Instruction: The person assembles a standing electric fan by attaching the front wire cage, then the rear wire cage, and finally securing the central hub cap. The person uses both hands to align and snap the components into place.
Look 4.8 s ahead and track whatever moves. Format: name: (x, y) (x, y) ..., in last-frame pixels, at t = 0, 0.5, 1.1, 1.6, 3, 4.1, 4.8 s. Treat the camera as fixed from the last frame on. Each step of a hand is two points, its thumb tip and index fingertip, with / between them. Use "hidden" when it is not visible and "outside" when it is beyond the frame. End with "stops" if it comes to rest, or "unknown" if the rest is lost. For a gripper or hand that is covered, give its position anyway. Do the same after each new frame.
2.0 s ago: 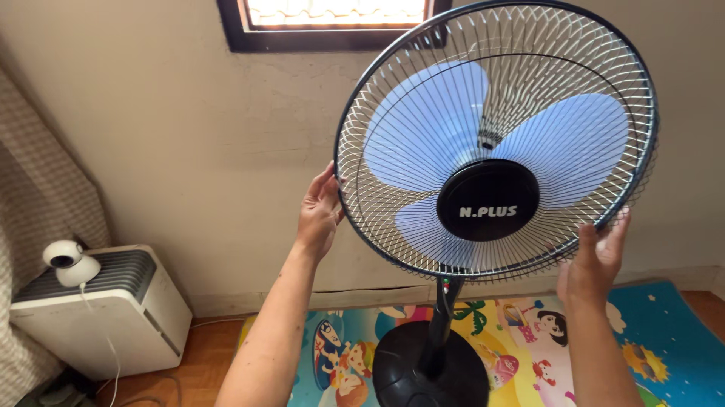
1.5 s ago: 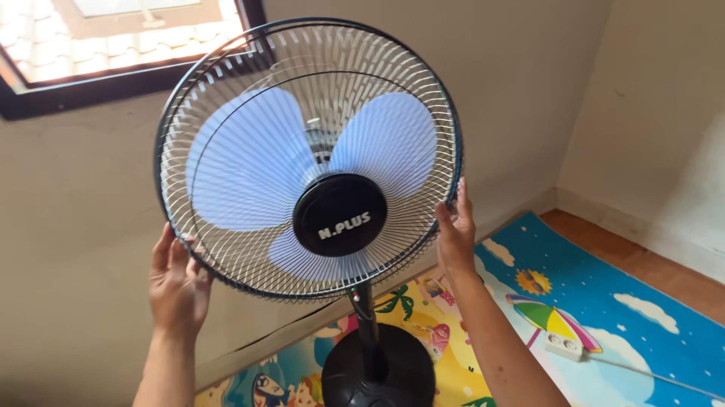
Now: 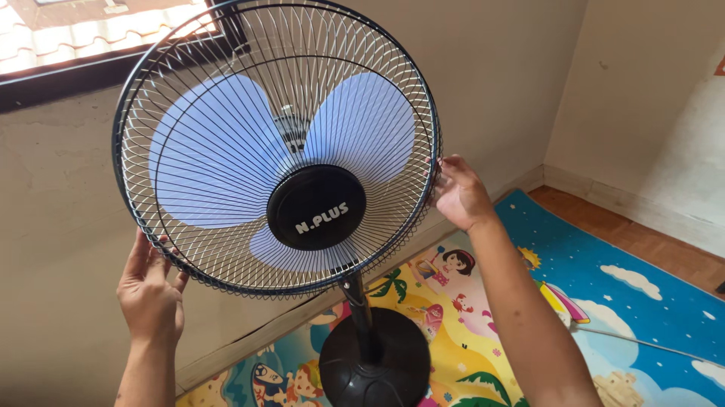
black front wire fan cage with N.PLUS badge: (291, 166) (287, 162) (280, 161) (278, 155) (319, 156) (320, 164) (323, 163)
left hand: (160, 253)/(146, 225) (148, 244)/(139, 217) (145, 240)/(137, 215) (142, 242)/(134, 216) (267, 286)/(251, 271) (257, 286)/(258, 274) (240, 284)/(238, 272)
right hand: (445, 163)/(446, 160) (447, 158)/(432, 146) (441, 154)/(430, 130) (444, 150)/(445, 139) (402, 217)/(401, 202) (387, 232)/(385, 227) (382, 245)/(381, 238)

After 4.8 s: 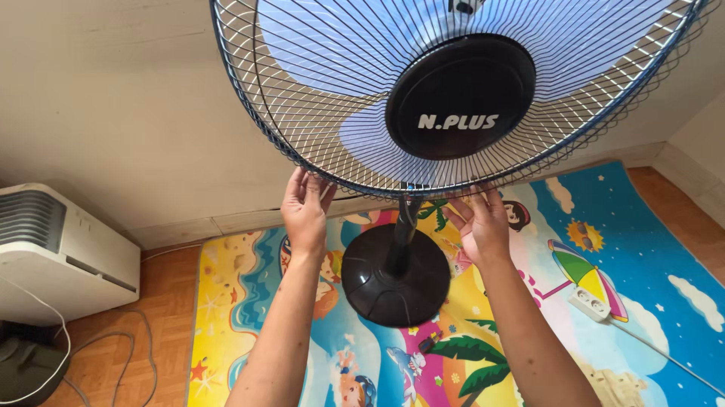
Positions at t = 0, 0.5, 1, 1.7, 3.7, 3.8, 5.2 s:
black front wire fan cage with N.PLUS badge: (459, 66) (470, 63) (459, 54) (506, 6) (483, 68) (483, 66) (459, 108)
left hand: (311, 177)/(310, 161) (321, 181)/(325, 171) (294, 175)/(295, 160) outside (267, 64)/(266, 47) (266, 63)/(266, 47) (265, 157)/(267, 143)
right hand: (474, 192)/(475, 182) (483, 189)/(482, 179) (528, 184)/(527, 174) outside (640, 101)/(631, 90) (640, 101)/(631, 90) (505, 217)/(491, 212)

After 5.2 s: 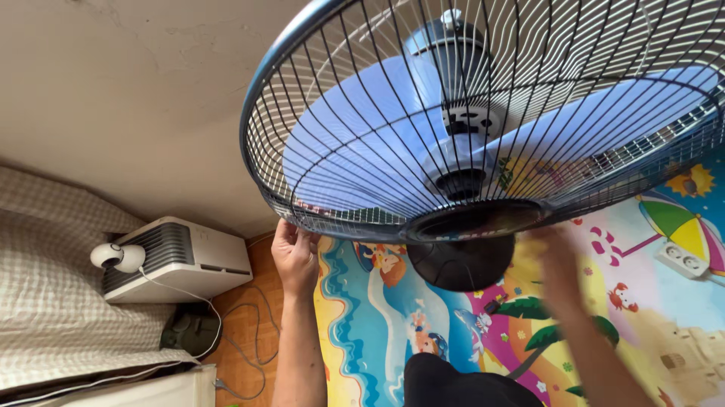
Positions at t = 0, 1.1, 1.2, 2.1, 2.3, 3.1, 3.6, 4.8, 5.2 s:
black front wire fan cage with N.PLUS badge: (481, 130) (497, 140) (498, 142) (502, 145) (494, 148) (478, 153) (466, 143) (452, 140) (446, 146)
left hand: (304, 220)/(303, 206) (328, 226)/(332, 213) (329, 227)/(334, 214) (334, 237)/(335, 225) (332, 238)/(327, 230) (364, 242)/(366, 240) (402, 245)/(426, 237) (313, 249)/(322, 225) (296, 234)/(294, 214)
right hand: (537, 238)/(524, 231) (345, 267)/(337, 236) (343, 268)/(337, 238) (346, 280)/(339, 245) (340, 301)/(331, 267) (514, 249)/(506, 249) (644, 204)/(628, 196) outside outside

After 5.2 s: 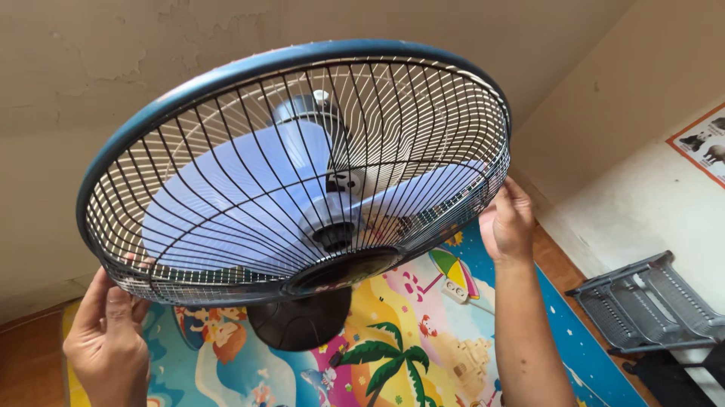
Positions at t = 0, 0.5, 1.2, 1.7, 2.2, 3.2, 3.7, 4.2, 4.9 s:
black front wire fan cage with N.PLUS badge: (312, 187) (317, 192) (320, 191) (317, 185) (359, 193) (279, 133) (274, 124) (335, 191) (318, 186)
left hand: (117, 289)/(112, 264) (117, 287)/(101, 260) (130, 286)/(116, 256) (211, 164)/(186, 114) (469, 70)/(473, 77) (517, 80)/(508, 83) (521, 75)/(507, 75) (528, 50)/(492, 34) (85, 248)/(52, 193)
right hand: (498, 185)/(490, 172) (545, 150)/(530, 133) (558, 137)/(540, 127) (512, 139)/(497, 127) (499, 128)/(484, 118) (505, 120)/(504, 115) (510, 126)/(503, 126) (499, 125)/(488, 116) (484, 169)/(487, 129)

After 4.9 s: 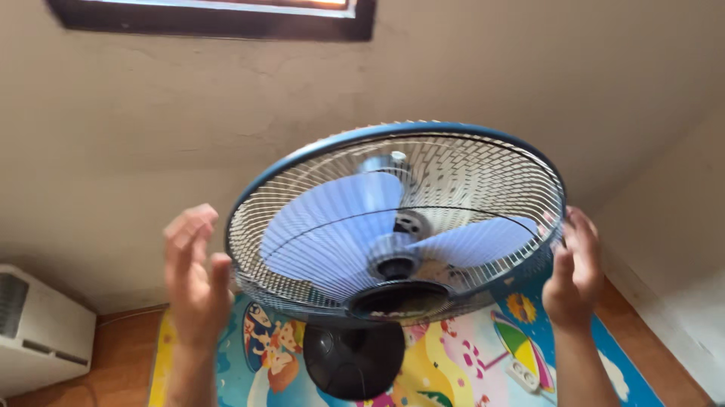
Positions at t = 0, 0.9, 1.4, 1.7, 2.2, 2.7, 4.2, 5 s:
black front wire fan cage with N.PLUS badge: (397, 232) (393, 232) (381, 217) (391, 213) (423, 212) (446, 214) (417, 219) (400, 222)
left hand: (229, 252)/(215, 207) (275, 177)/(275, 152) (308, 149)/(305, 134) (314, 146)/(309, 135) (328, 146)/(338, 118) (322, 166)/(333, 133) (252, 280)/(226, 227) (243, 265)/(218, 226)
right hand: (566, 249)/(575, 209) (536, 162)/(537, 140) (557, 143)/(568, 138) (569, 136)/(572, 138) (553, 124)/(538, 148) (558, 151)/(544, 140) unknown

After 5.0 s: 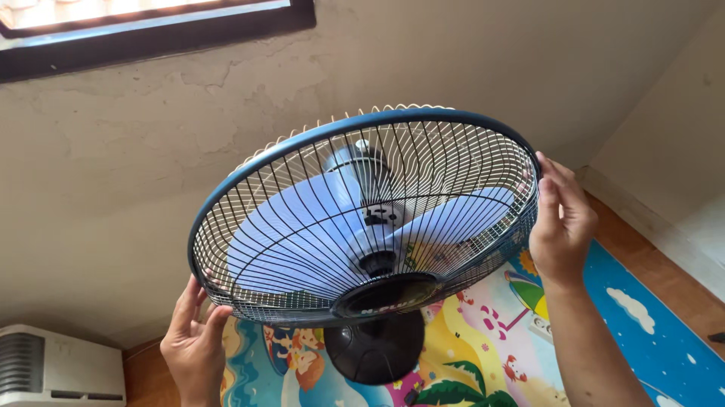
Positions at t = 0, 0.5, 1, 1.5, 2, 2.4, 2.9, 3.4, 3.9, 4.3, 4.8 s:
black front wire fan cage with N.PLUS badge: (368, 220) (380, 213) (389, 207) (389, 216) (392, 223) (386, 228) (396, 229) (394, 227) stops
left hand: (232, 304)/(199, 274) (243, 322)/(222, 295) (224, 326)/(229, 298) (233, 322)/(231, 306) (232, 321)/(232, 311) (247, 328)/(244, 320) (263, 329)/(260, 325) (273, 332)/(267, 320) (278, 331)/(273, 322) (278, 332)/(275, 326) (271, 336)/(279, 340)
right hand: (548, 184)/(542, 163) (512, 206)/(502, 202) (528, 209)/(519, 204) (529, 216)/(519, 209) (536, 227)/(526, 220) (490, 308)/(482, 298) (332, 343)/(315, 336) (318, 342)/(305, 339) (314, 341)/(301, 343) (304, 334)/(296, 341) (301, 334)/(295, 347)

